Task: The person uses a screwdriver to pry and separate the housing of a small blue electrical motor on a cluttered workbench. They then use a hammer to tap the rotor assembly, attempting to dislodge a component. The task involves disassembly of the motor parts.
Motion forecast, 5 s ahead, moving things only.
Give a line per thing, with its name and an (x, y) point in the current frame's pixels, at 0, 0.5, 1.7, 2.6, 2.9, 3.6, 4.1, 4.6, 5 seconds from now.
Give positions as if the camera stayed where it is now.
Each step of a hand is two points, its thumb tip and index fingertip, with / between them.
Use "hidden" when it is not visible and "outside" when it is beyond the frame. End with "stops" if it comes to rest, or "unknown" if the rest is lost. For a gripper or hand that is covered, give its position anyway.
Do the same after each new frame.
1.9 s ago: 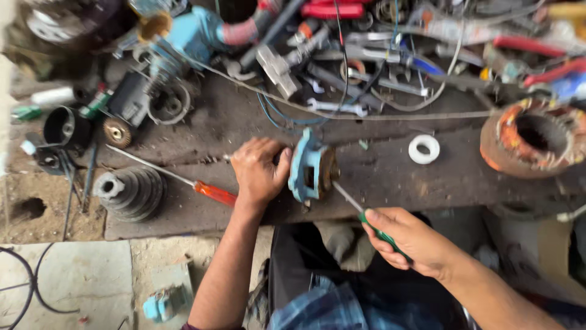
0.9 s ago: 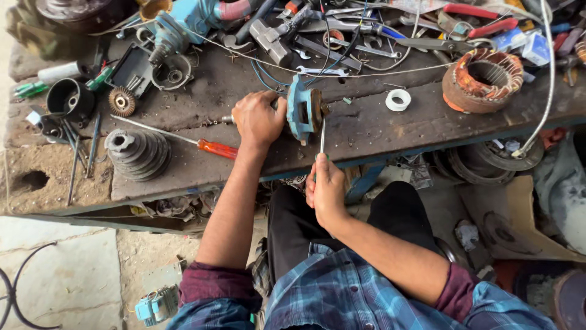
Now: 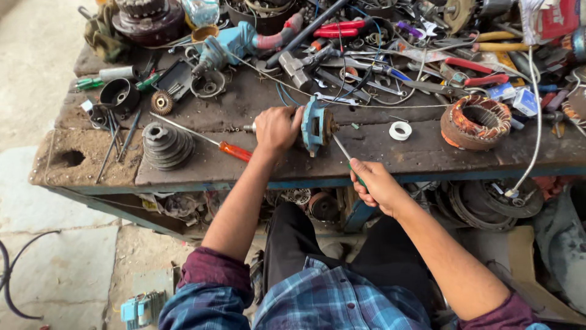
green-handled screwdriver: (355, 170) (340, 159) (344, 167) (354, 161) (361, 153) (328, 159) (356, 160) (339, 160) (326, 172)
right hand: (354, 161)/(356, 182) (344, 155)/(342, 177) (345, 159)/(344, 181) (354, 149)/(358, 173) (357, 142)/(369, 166) (334, 153)/(325, 174) (356, 146)/(361, 170) (342, 154)/(339, 176) (330, 165)/(322, 185)

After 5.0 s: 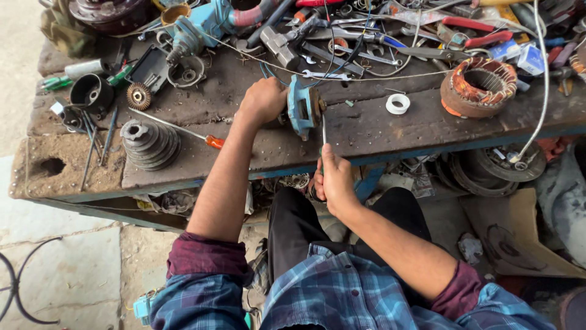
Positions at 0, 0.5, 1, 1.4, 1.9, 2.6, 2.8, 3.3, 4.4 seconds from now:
motor rotor assembly with blue housing: (299, 107) (300, 101) (299, 101) (301, 102) (298, 104) (320, 119) stops
green-handled screwdriver: (324, 152) (337, 153) (348, 140) (347, 141) (320, 155) (365, 161) (344, 163) (331, 161) (347, 160)
left hand: (293, 84)/(278, 94) (288, 93)/(290, 85) (286, 84)/(281, 89) (290, 83)/(284, 92) (292, 86)/(283, 100) (314, 99)/(301, 112) (310, 101)/(298, 115) (303, 99)/(293, 111) (305, 96)/(295, 108)
right hand: (328, 144)/(321, 166) (342, 146)/(339, 168) (347, 128)/(351, 154) (345, 128)/(349, 153) (326, 149)/(318, 170) (366, 153)/(367, 177) (349, 160)/(342, 180) (334, 161)/(323, 178) (352, 154)/(348, 174)

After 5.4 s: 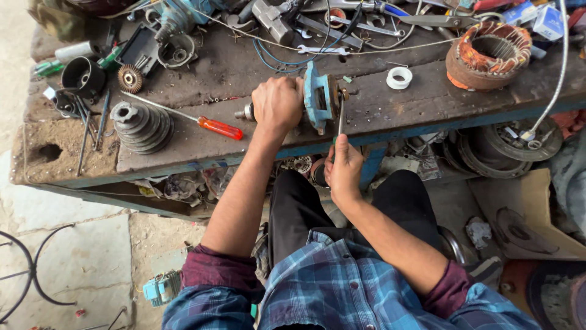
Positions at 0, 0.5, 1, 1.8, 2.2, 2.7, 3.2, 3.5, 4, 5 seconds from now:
green-handled screwdriver: (339, 139) (336, 135) (338, 126) (386, 181) (375, 208) (377, 201) (380, 200) (383, 186) (387, 127) (429, 154)
small brass bushing: (343, 93) (344, 90) (344, 73) stops
left hand: (300, 76)/(292, 93) (298, 74)/(291, 91) (298, 77)/(291, 94) (305, 85)/(296, 95) (296, 87)/(297, 83) (294, 72)/(299, 74) (337, 96)/(307, 72) (332, 108)/(304, 78) (335, 108)/(305, 78) (307, 79)/(297, 81)
right hand: (345, 136)/(333, 158) (342, 134)/(328, 153) (342, 126)/(324, 143) (390, 179)/(379, 194) (375, 205)/(374, 220) (377, 201)/(375, 215) (378, 201)/(377, 215) (376, 193)/(381, 192) (381, 139)/(390, 119) (420, 164)/(428, 150)

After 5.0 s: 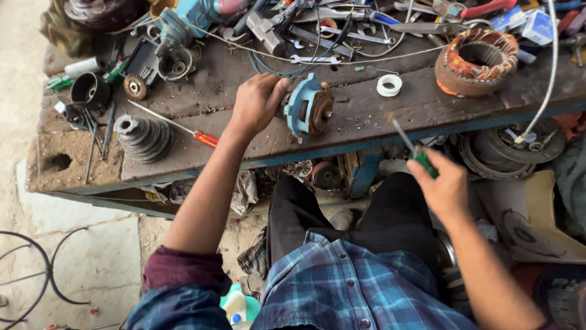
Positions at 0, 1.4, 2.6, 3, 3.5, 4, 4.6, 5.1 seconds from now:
motor rotor assembly with blue housing: (303, 107) (255, 106) (263, 101) (287, 120) (291, 103) (265, 102) (262, 107) (273, 103)
green-handled screwdriver: (417, 154) (388, 198) (399, 182) (404, 183) (407, 185) stops
left hand: (290, 88)/(282, 90) (240, 86)/(229, 97) (254, 74)/(245, 91) (281, 95)/(268, 110) (267, 72)/(267, 98) (236, 70)/(244, 95) (232, 77)/(244, 95) (247, 70)/(256, 89)
right hand: (407, 164)/(416, 150) (381, 200)/(387, 195) (398, 185)/(395, 188) (403, 187)/(399, 189) (406, 186)/(402, 190) (408, 185)/(406, 192) stops

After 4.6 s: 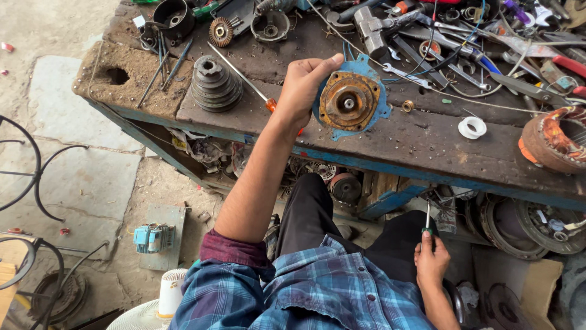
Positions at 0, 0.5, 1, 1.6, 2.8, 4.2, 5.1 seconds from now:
motor rotor assembly with blue housing: (350, 99) (361, 99) (394, 122) (403, 134) (416, 134) (394, 89) (409, 109)
green-handled screwdriver: (428, 231) (429, 231) (430, 233) (434, 234) (454, 111) stops
left hand: (338, 57)/(337, 80) (355, 57)/(351, 80) (404, 83)/(378, 98) (423, 104)/(397, 112) (398, 119)/(398, 108) (384, 103)/(371, 85) (392, 118)/(380, 91)
right hand: (425, 232)/(420, 238) (427, 233)/(421, 238) (428, 234)/(421, 238) (431, 237)/(423, 238) (469, 133)/(488, 126) (475, 139)/(488, 138) (475, 141)/(486, 137)

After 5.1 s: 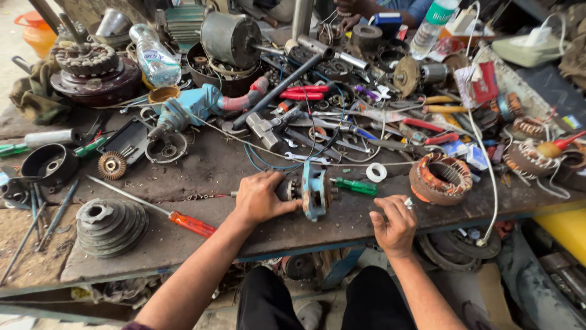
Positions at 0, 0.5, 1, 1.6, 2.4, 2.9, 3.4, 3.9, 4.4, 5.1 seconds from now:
motor rotor assembly with blue housing: (310, 191) (308, 189) (307, 190) (305, 192) (302, 200) (302, 211) (305, 209) (304, 209) (303, 211) (300, 218)
left hand: (300, 203)/(282, 181) (298, 204)/(277, 179) (297, 204)/(278, 179) (295, 207)/(275, 182) (293, 216)/(273, 192) (290, 228)/(268, 203) (289, 225)/(274, 193) (289, 224)/(274, 192) (290, 226)/(269, 198) (290, 234)/(266, 207)
right hand: (368, 211)/(376, 201) (365, 212)/(374, 202) (364, 211)/(372, 204) (367, 212)/(373, 209) (365, 221)/(368, 220) (370, 238)/(370, 232) (369, 236)/(371, 230) (368, 234)/(370, 230) (368, 237)/(369, 231) (371, 247)/(369, 240)

